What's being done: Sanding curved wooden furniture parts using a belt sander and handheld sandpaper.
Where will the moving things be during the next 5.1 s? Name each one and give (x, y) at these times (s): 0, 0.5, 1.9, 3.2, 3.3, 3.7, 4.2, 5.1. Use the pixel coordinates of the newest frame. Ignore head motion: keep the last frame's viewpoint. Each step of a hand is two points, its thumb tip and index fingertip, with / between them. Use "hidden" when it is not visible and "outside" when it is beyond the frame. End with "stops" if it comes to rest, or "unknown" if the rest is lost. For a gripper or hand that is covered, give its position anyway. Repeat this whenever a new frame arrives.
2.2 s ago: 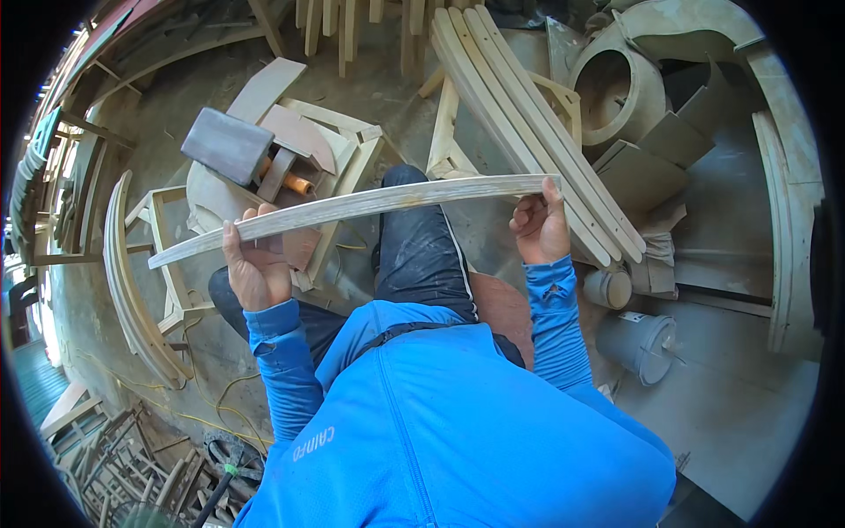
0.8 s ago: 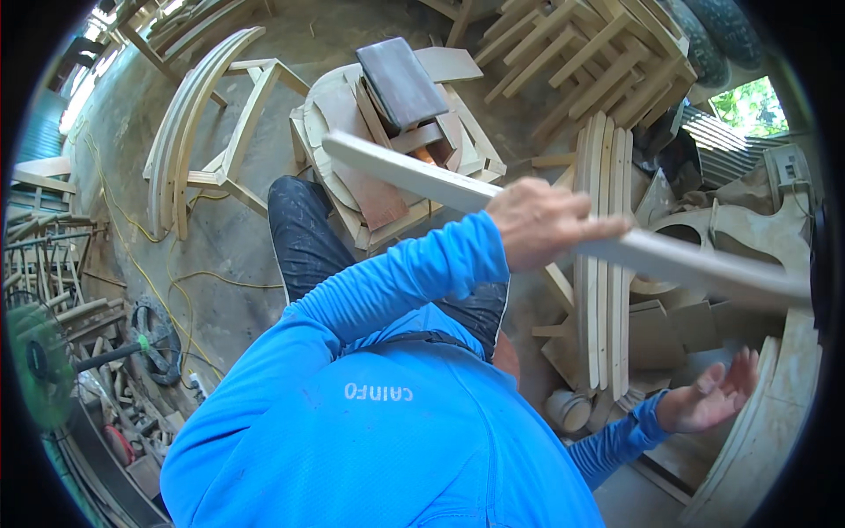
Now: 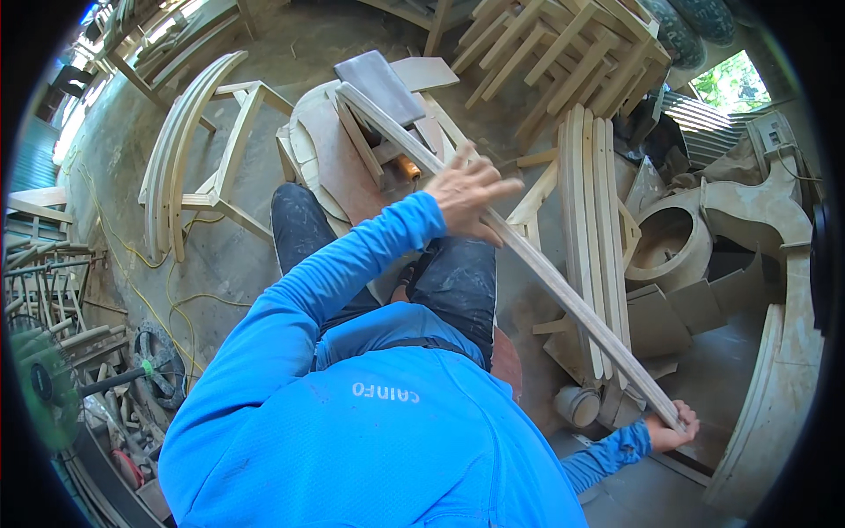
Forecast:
pale curved wooden slat: (508, 238) (497, 222) (470, 217) (386, 101) (383, 108) (461, 197) (415, 147) (353, 63)
left hand: (499, 223)/(517, 191) (437, 120)/(410, 89) (408, 111)/(394, 82) (315, 6)/outside (330, 14)/outside (409, 115)/(394, 86) (384, 77)/(369, 51) outside
right hand: (697, 421)/(685, 426) (671, 410)/(666, 402) (608, 440)/(621, 410) (468, 238)/(473, 202) (473, 250)/(479, 213) (612, 415)/(619, 386) (556, 369)/(563, 341) (394, 147)/(403, 118)

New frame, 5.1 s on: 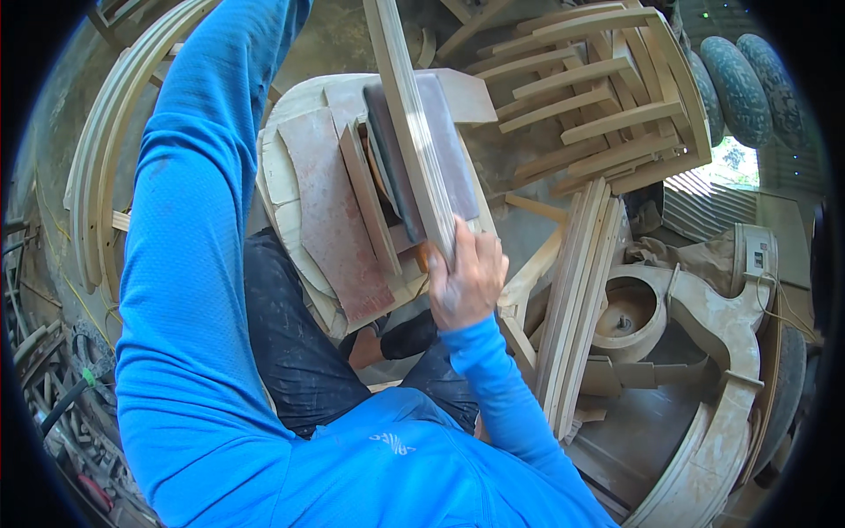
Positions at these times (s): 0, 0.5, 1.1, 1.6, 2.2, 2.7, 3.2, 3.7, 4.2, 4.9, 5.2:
pale curved wooden slat: (400, 86) (411, 72) (493, 307) (508, 330) (440, 189) (410, 112) (383, 41) (383, 35) (444, 198) (422, 105) (413, 74)
left hand: outside outside (461, 170)/(450, 112) (495, 248)/(480, 188) (413, 56)/(401, 11) outside outside outside (445, 151)/(396, 97) (445, 280)/(399, 228) (421, 297)/(383, 249)
right hand: (432, 250)/(457, 217) (447, 240)/(474, 210) (557, 482)/(573, 459) (574, 500)/(587, 482) (510, 410)/(522, 386) (472, 309)/(489, 276) (412, 184)/(434, 144) (414, 159)/(438, 126) (495, 390)/(511, 369) (489, 315)/(500, 273) (466, 290)/(478, 250)

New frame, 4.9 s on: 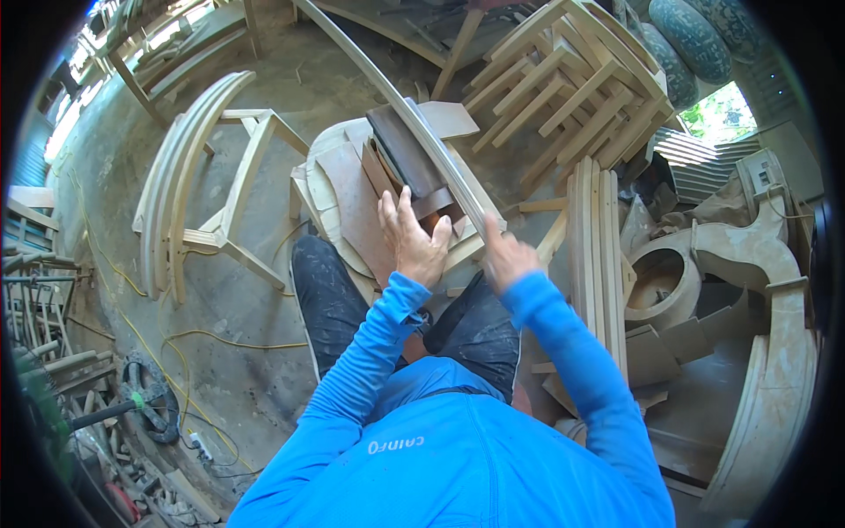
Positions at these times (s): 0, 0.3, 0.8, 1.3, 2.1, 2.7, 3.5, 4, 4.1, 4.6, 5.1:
pale curved wooden slat: (403, 112) (391, 94) (490, 297) (466, 287) (479, 303) (471, 312) (583, 299) (590, 287) stops
left hand: (445, 222)/(404, 189) (432, 243)/(399, 213) (448, 251)/(471, 260) (407, 218)/(416, 221) (352, 189)/(347, 203) (381, 198)/(398, 205) (491, 281)/(482, 259) (494, 283)/(486, 261) (494, 286)/(487, 265) (433, 282)/(426, 262) (301, 275)/(294, 282)
right hand: (495, 257)/(492, 217) (470, 240)/(470, 204) (574, 409)/(589, 384) (554, 352)/(568, 336) (554, 362)/(561, 336) (533, 382)/(538, 354) (576, 363)/(592, 353) (588, 339)/(615, 330) (587, 335)/(619, 322) (594, 338)/(624, 323) (567, 323)/(579, 313)

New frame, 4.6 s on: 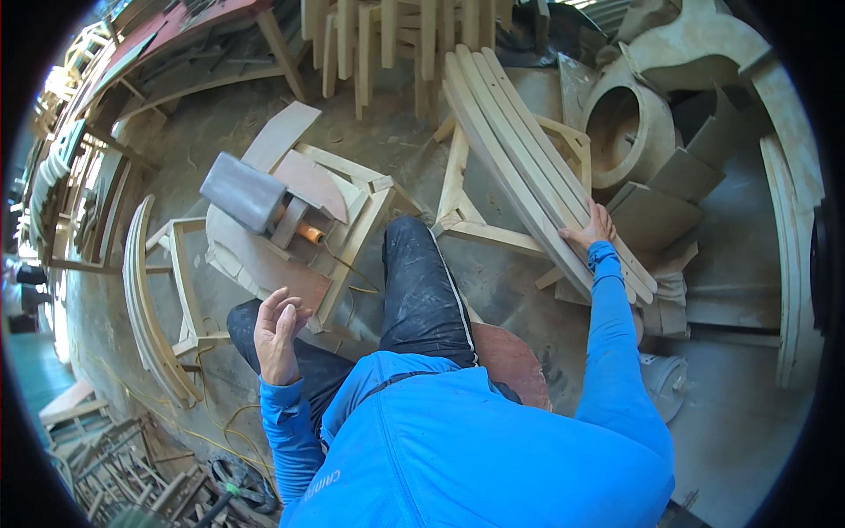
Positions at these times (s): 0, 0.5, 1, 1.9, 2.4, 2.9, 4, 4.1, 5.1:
yellowish curved wooden slat: (145, 310) (145, 310) (145, 310) (120, 279) (180, 313) (283, 316) (279, 320) (275, 320) (255, 330)
left hand: (288, 309)/(284, 291) (244, 343)/(247, 349) (207, 382)/(191, 393) (199, 323)/(191, 323) (77, 354)/(80, 284) (159, 313)/(169, 313) (162, 324)/(169, 324) (162, 323)/(168, 324) (150, 325)/(159, 325)
right hand: (562, 232)/(589, 197) (515, 235)/(522, 218) (526, 293)/(529, 294) (384, 274)/(378, 244) (386, 353)/(354, 313) (412, 333)/(401, 313) (401, 317)/(396, 304) (396, 313)/(394, 300) (364, 327)/(352, 312)

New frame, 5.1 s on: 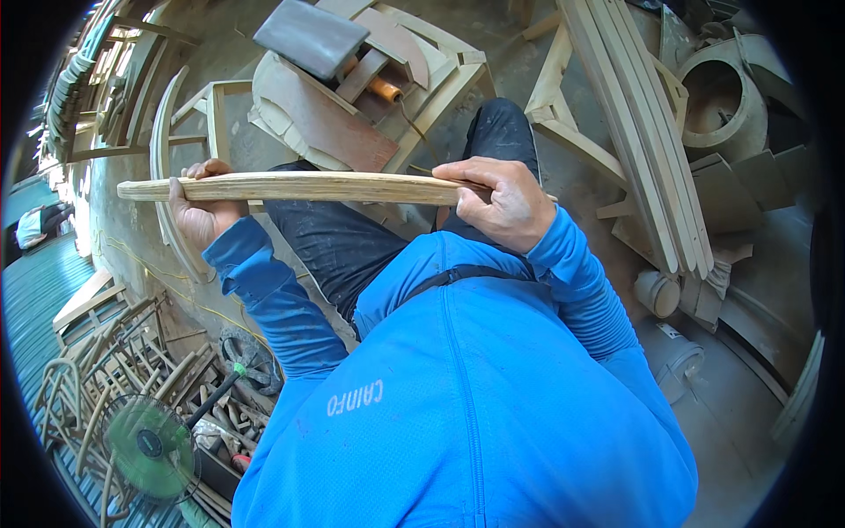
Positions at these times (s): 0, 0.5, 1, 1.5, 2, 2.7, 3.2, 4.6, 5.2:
yellowish curved wooden slat: (304, 186) (287, 243) (237, 218) (412, 138) (480, 166) (461, 154) (456, 144) (420, 122) (395, 103)
left hand: (171, 179)/(182, 178) (129, 277)/(135, 248) (138, 255)/(160, 214) (299, 49)/(252, 54) (355, 54)/(313, 42) (347, 63)/(307, 41) (337, 59)/(298, 40) (309, 42)/(276, 25) (297, 29)/(267, 15)
right hand: (457, 197)/(443, 177) (602, 151)/(584, 141) (491, 198)/(486, 164) (563, 242)/(580, 221) (582, 245)/(608, 224) (588, 248)/(597, 209) (592, 235)/(593, 195) (570, 218)/(553, 181) (496, 177)/(474, 134)

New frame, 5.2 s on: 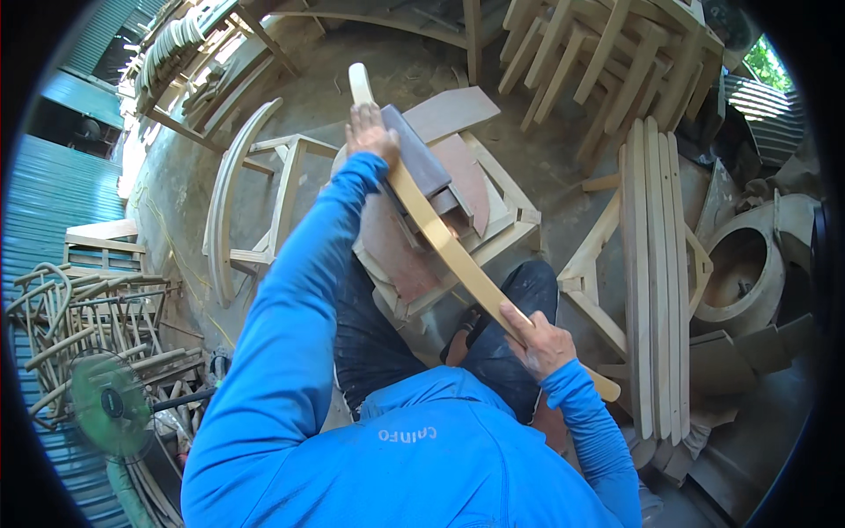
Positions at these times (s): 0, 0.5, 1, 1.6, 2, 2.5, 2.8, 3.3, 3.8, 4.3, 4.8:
yellowish curved wooden slat: (452, 251) (469, 271) (417, 177) (424, 208) (450, 227) (409, 174) (413, 170) (434, 210) (394, 156) (374, 107) (325, 61)
left hand: (391, 133)/(369, 105) (427, 185)/(402, 148) (376, 89)/(361, 68) (407, 163)/(377, 130) unknown
right hand: (512, 341)/(506, 305) (538, 374)/(535, 341) (468, 266)/(459, 223) (483, 303)/(476, 263) (568, 384)/(562, 358) (508, 305)/(496, 271) (484, 277)/(471, 240) (523, 342)/(515, 317) (463, 263)/(446, 233) (423, 197)/(404, 164) (387, 133)/(380, 110)

